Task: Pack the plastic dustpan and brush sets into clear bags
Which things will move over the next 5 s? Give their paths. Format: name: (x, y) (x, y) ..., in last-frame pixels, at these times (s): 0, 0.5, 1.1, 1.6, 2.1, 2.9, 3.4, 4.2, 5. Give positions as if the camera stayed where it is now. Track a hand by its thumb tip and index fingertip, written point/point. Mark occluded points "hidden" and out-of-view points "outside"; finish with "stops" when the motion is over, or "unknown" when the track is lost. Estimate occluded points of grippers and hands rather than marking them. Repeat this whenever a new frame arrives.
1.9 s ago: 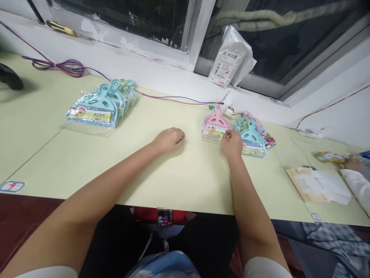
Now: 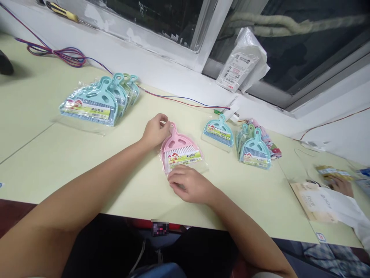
pink plastic dustpan: (180, 152) (182, 150) (187, 144) (191, 144) (196, 142) (202, 141) (198, 142) (190, 149) (169, 114)
pink brush with white bristles: (179, 148) (180, 147) (184, 141) (188, 141) (193, 138) (198, 137) (195, 138) (188, 146) (167, 113)
green and white paper label: (184, 158) (188, 156) (196, 145) (200, 146) (204, 145) (208, 144) (206, 145) (200, 158) (193, 137)
clear plastic bag: (183, 154) (183, 154) (185, 145) (186, 144) (185, 139) (168, 128) (166, 131) (160, 122) (160, 122)
left hand: (169, 123)/(169, 120) (170, 127)/(172, 128) (168, 124)/(170, 129) (171, 119)/(173, 126) (175, 134)/(176, 128) (156, 112)/(157, 107) (164, 110)/(167, 113) (180, 123)/(178, 127) (147, 103)/(147, 106)
right hand: (174, 184)/(173, 191) (197, 158)/(200, 166) (204, 147)/(203, 151) (204, 144)/(204, 146) (209, 142)/(209, 144) (215, 142)/(215, 142) (212, 143)/(212, 143) (193, 149)/(207, 140) (209, 138)/(215, 130)

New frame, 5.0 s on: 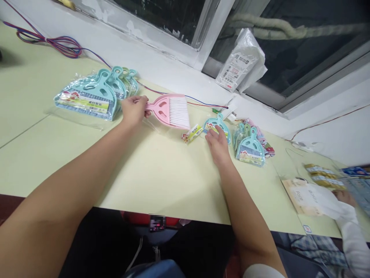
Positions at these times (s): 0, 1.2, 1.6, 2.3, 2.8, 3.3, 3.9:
pink plastic dustpan: (169, 110) (191, 157) (187, 168) (186, 173) (186, 173) (186, 170) (192, 167)
pink brush with white bristles: (168, 110) (191, 155) (191, 165) (195, 171) (195, 171) (194, 166) (199, 161)
green and white paper label: (193, 134) (186, 129) stops
left hand: (148, 98)/(148, 102) (186, 126)/(184, 131) (199, 134)/(192, 134) (203, 139)/(193, 140) (204, 139)/(195, 137) (206, 153)/(203, 144) (196, 159)/(208, 148)
right hand: (208, 136)/(214, 128) (187, 153)/(187, 144) (190, 155)/(193, 148) (193, 157)/(194, 152) (193, 156)/(194, 152) (194, 157)/(198, 156) (202, 153)/(205, 151)

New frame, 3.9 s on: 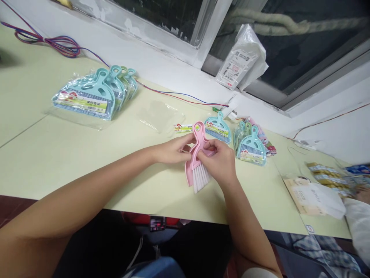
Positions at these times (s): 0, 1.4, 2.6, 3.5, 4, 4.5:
pink plastic dustpan: (191, 166) (170, 122) (163, 153) stops
pink brush with white bristles: (198, 161) (205, 159) (201, 155) (201, 155) (194, 155) (195, 152)
left hand: (195, 158)/(207, 147) (156, 105)/(156, 112) (152, 109)/(152, 107) (155, 119)/(141, 123) (155, 119)/(142, 124) unknown
right hand: (201, 152)/(205, 150) (206, 151)/(202, 150) (214, 139)/(215, 138) (215, 139)/(220, 146) (195, 145)/(195, 145) (224, 134)/(225, 139)

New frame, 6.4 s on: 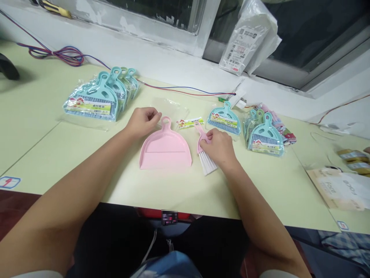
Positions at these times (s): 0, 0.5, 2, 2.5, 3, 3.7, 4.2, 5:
pink plastic dustpan: (165, 148) (171, 153) (192, 162) (194, 161) (199, 149) (202, 154) (205, 156) (202, 158)
pink brush with white bristles: (205, 150) (206, 150) (190, 161) (191, 159) (196, 147) (199, 152) (202, 154) (199, 155)
clear plastic bag: (168, 110) (168, 110) (168, 110) (168, 110) (168, 110) (168, 110) (167, 111) (159, 106)
left hand: (160, 116)/(157, 123) (165, 139)/(159, 140) (184, 145)/(185, 143) (183, 143)/(184, 141) (180, 134)/(185, 132) (174, 118)/(176, 124) (169, 128)/(167, 120) (161, 125)/(159, 119)
right hand: (205, 141)/(207, 138) (207, 141)/(206, 136) (189, 153)/(185, 148) (188, 152)/(184, 145) (194, 145)/(191, 142) (196, 147)/(192, 141) (200, 147)/(196, 144) (197, 151)/(193, 147)

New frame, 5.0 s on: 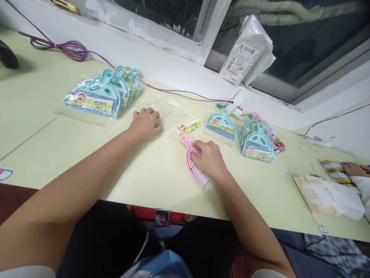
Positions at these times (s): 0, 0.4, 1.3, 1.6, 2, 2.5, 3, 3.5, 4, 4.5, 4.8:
green and white paper label: (191, 127) (190, 126) (188, 128) (187, 129) (186, 129) (184, 131) (189, 121) (195, 136) stops
left hand: (161, 126)/(159, 120) (161, 123)/(159, 118) (162, 121)/(164, 114) (163, 122)/(165, 115) (167, 121)/(168, 117) (167, 121)/(168, 118) (175, 121)/(173, 112) (185, 137)/(185, 132) (184, 133)/(184, 136) (181, 136)/(179, 136) (185, 136)/(187, 136)
right hand: (195, 153)/(191, 150) (204, 120)/(204, 118) (201, 119)/(200, 121) (198, 124)/(197, 125) (198, 120)/(198, 119) (195, 126)/(195, 127) (204, 118)/(207, 119) (217, 133)/(220, 131) (215, 134)/(216, 133) (216, 132)/(215, 134) (217, 130)/(216, 133)

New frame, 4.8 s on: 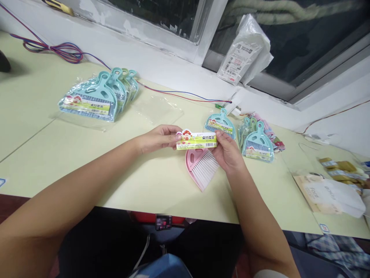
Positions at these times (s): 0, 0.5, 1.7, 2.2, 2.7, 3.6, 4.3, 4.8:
pink plastic dustpan: (201, 164) (201, 164) (201, 164) (201, 164) (201, 164) (201, 161) (204, 162) (203, 155)
pink brush with white bristles: (199, 161) (199, 161) (199, 161) (199, 161) (199, 161) (197, 157) (200, 158) (198, 151)
green and white paper label: (197, 140) (196, 142) (208, 161) (208, 164) (206, 164) (202, 173) (203, 173) (203, 163)
clear plastic bag: (160, 110) (160, 110) (160, 110) (160, 110) (160, 110) (159, 110) (160, 111) (177, 128)
left hand: (184, 139)/(186, 138) (183, 142)/(184, 141) (181, 159)/(178, 158) (182, 159)/(179, 159) (184, 156)/(179, 155) (162, 123)/(160, 114) (164, 127)/(164, 120) (178, 144)/(177, 132)
right hand: (216, 132)/(216, 134) (215, 132)/(214, 134) (215, 146)/(217, 147) (211, 148)/(210, 149) (214, 144)/(213, 145) (196, 155)/(193, 149) (199, 154)/(196, 148) (198, 146)/(196, 140)

